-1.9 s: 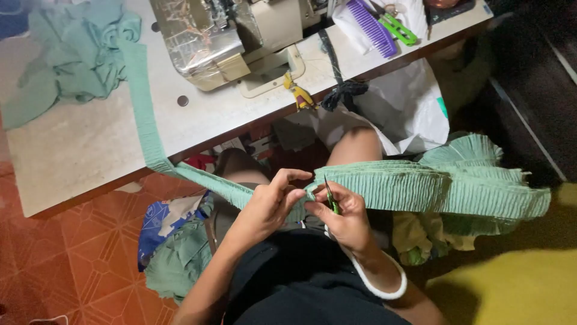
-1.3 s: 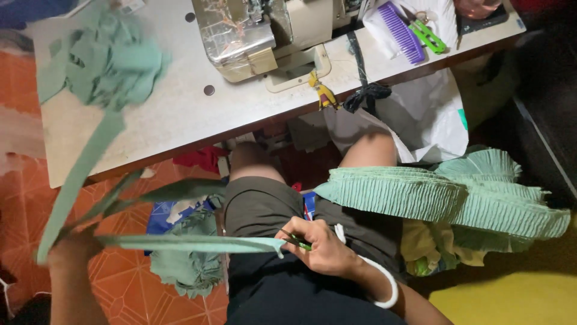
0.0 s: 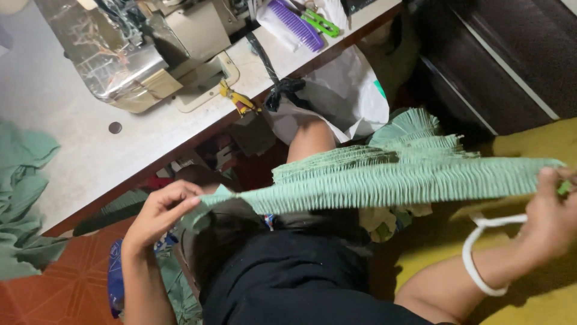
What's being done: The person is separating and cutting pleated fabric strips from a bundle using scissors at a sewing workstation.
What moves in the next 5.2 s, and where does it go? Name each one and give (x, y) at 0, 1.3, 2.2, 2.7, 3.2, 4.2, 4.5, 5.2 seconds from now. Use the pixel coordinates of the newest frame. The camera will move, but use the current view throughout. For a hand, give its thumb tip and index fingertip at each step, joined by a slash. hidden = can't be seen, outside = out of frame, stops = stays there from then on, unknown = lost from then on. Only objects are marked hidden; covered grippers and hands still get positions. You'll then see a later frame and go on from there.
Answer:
green-handled thread snips: (565, 185) (515, 167) (289, 193) (373, 160) (276, 199) (426, 211) (385, 219) (432, 203)
long chain of green pleated fabric strips: (379, 185) (368, 177) (240, 201) (240, 198) (240, 200) (235, 174) stops
bundle of green pleated strips: (370, 161) (370, 161) (370, 161) (370, 161) (370, 161) (357, 184) (361, 177) (356, 189)
left hand: (198, 200)/(193, 214) (223, 178)/(228, 184) (241, 184)/(244, 186) (239, 187)/(239, 190) (244, 189)/(244, 189) (323, 225)/(334, 210) (328, 219)/(324, 202) (309, 215)/(306, 216)
right hand: (548, 173)/(552, 172) (502, 159)/(508, 168) (287, 204)/(289, 182) (351, 169)/(360, 153) (275, 207)/(280, 195) (421, 224)/(420, 202) (378, 232)/(398, 193) (427, 219)/(423, 202)

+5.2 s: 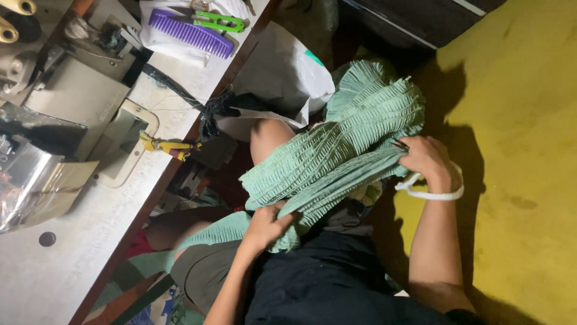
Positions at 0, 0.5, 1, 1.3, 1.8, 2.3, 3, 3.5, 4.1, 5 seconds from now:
green-handled thread snips: (403, 147) (407, 144) (376, 92) (379, 87) (375, 119) (390, 117) (411, 116) (408, 109) (312, 194) (373, 99)
long chain of green pleated fabric strips: (216, 231) (216, 231) (216, 231) (216, 231) (216, 231) (216, 231) (216, 231) (216, 231) (285, 244) (204, 243)
bundle of green pleated strips: (329, 167) (329, 164) (320, 149) (326, 148) (322, 169) (323, 170) (318, 172) (301, 175) stops
left hand: (295, 216)/(292, 216) (291, 227)/(283, 213) (277, 190)/(253, 165) (281, 176)/(254, 154) (271, 214)/(256, 194) (290, 219)/(257, 183) (281, 214)/(254, 194) (229, 214)/(216, 212) (283, 215)/(258, 184) (197, 229)/(200, 237)
right hand: (404, 164)/(395, 149) (404, 160)/(402, 144) (376, 98)/(377, 92) (375, 91)/(379, 80) (358, 115)/(370, 113) (375, 113)/(392, 110) (391, 107)/(405, 114) (381, 112)/(398, 103) (291, 212)/(289, 210) (346, 112)/(374, 81)

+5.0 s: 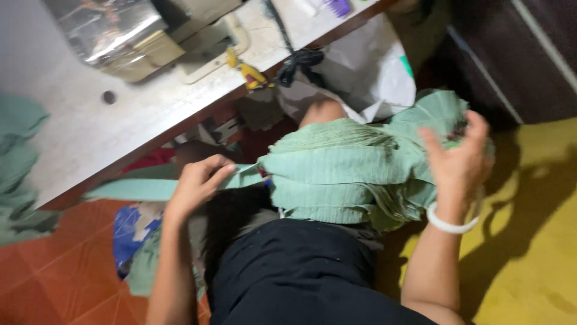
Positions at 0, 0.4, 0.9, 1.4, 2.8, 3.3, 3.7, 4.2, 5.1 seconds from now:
green-handled thread snips: (458, 132) (270, 176) (298, 181) (550, 225) (276, 162) (338, 175) (566, 173) (478, 149) (304, 181)
long chain of green pleated fabric strips: (243, 177) (238, 178) (252, 194) (365, 189) (238, 169) (293, 184) (373, 191) (241, 166) (273, 181)
left hand: (233, 167)/(230, 175) (230, 169)/(231, 176) (251, 185)/(253, 190) (186, 200)/(178, 209) (226, 172)/(227, 176) (268, 199)/(280, 188) (199, 198)/(205, 205) (237, 154)/(223, 172) (270, 173)/(270, 183)
right hand: (423, 132)/(468, 114) (271, 185)/(273, 167) (270, 214)/(279, 155) (552, 179)/(554, 173) (277, 168)/(274, 153) (322, 180)/(312, 175) (540, 159)/(541, 183) (456, 137)/(490, 136) (275, 190)/(279, 170)

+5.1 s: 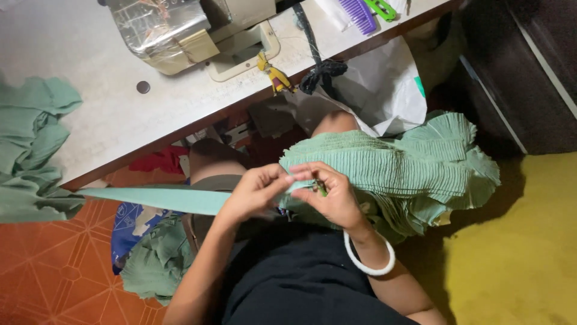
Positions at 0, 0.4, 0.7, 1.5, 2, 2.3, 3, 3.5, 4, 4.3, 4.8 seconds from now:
green-handled thread snips: (320, 187) (532, 215) (550, 193) (304, 172) (314, 177) (387, 170) (492, 183) (316, 179) (306, 178) (374, 174) (530, 184)
long chain of green pleated fabric strips: (288, 185) (391, 179) (390, 181) (266, 166) (278, 177) (302, 181) (369, 174) (248, 177) (252, 181) (298, 197) (389, 183)
left hand: (287, 177)/(286, 187) (228, 208)/(218, 214) (227, 172)/(215, 188) (261, 165)/(261, 170) (276, 182)/(276, 181) (278, 201)/(282, 175) (234, 154)/(221, 168) (247, 165)/(248, 171) (258, 176)/(261, 180) (272, 203)/(290, 188) (215, 175)/(212, 184)
right hand: (292, 193)/(297, 174) outside/(549, 166) (524, 177)/(531, 184) (298, 180)/(303, 164) (297, 188)/(302, 156) (362, 170)/(362, 166) (479, 177)/(480, 189) (306, 184)/(309, 168) (289, 186)/(298, 157) (344, 178)/(349, 172) (511, 178)/(512, 188)

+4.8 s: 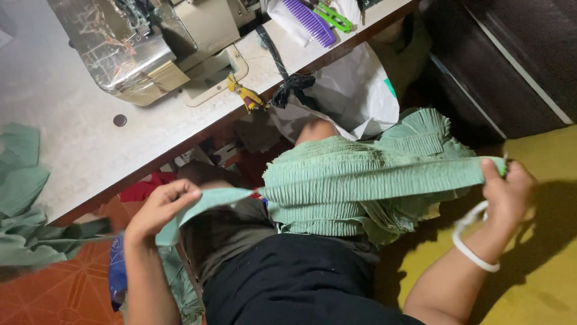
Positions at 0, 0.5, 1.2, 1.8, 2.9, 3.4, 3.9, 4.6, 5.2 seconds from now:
green-handled thread snips: (503, 166) (392, 153) (293, 180) (518, 171) (464, 165) (460, 163) (394, 146) (286, 176) (520, 158)
long chain of green pleated fabric strips: (370, 181) (236, 183) (240, 184) (355, 186) (354, 172) (350, 173) (239, 182) (241, 187) (352, 186)
left hand: (199, 195)/(198, 203) (227, 177)/(224, 178) (232, 181)/(231, 184) (230, 224)/(227, 228) (218, 180)/(219, 191) (213, 179)/(210, 194) (234, 180)/(237, 181) (242, 185)/(244, 189) (245, 219)/(238, 223)
right hand: (485, 163)/(488, 173) (370, 147)/(394, 128) (285, 185)/(289, 166) (494, 161)/(501, 150) (448, 165)/(467, 161) (446, 161)/(464, 159) (376, 142)/(396, 124) (276, 188)/(279, 162) (479, 154)/(490, 155)

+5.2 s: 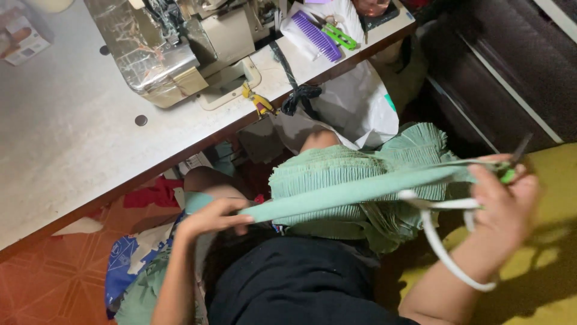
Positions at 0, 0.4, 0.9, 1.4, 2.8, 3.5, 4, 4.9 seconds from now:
green-handled thread snips: (512, 168) (510, 181) (423, 152) (274, 183) (560, 190) (424, 151) (281, 182) hidden
long chain of green pleated fabric strips: (356, 191) (373, 187) (248, 183) (246, 185) (396, 197) (246, 180) (246, 181) (378, 200)
left hand: (252, 221)/(245, 226) (216, 192)/(218, 199) (240, 180)/(234, 192) (240, 183)/(240, 188) (210, 215)/(201, 227) (238, 178)/(234, 195) (238, 182)/(238, 189) (212, 214)/(203, 224)
right hand: (475, 164)/(485, 165) (490, 180)/(493, 189) (399, 143)/(433, 134) (272, 191)/(279, 185) (530, 182)/(548, 198) (402, 145)/(426, 135) (282, 191)/(284, 181) (535, 174)/(530, 174)

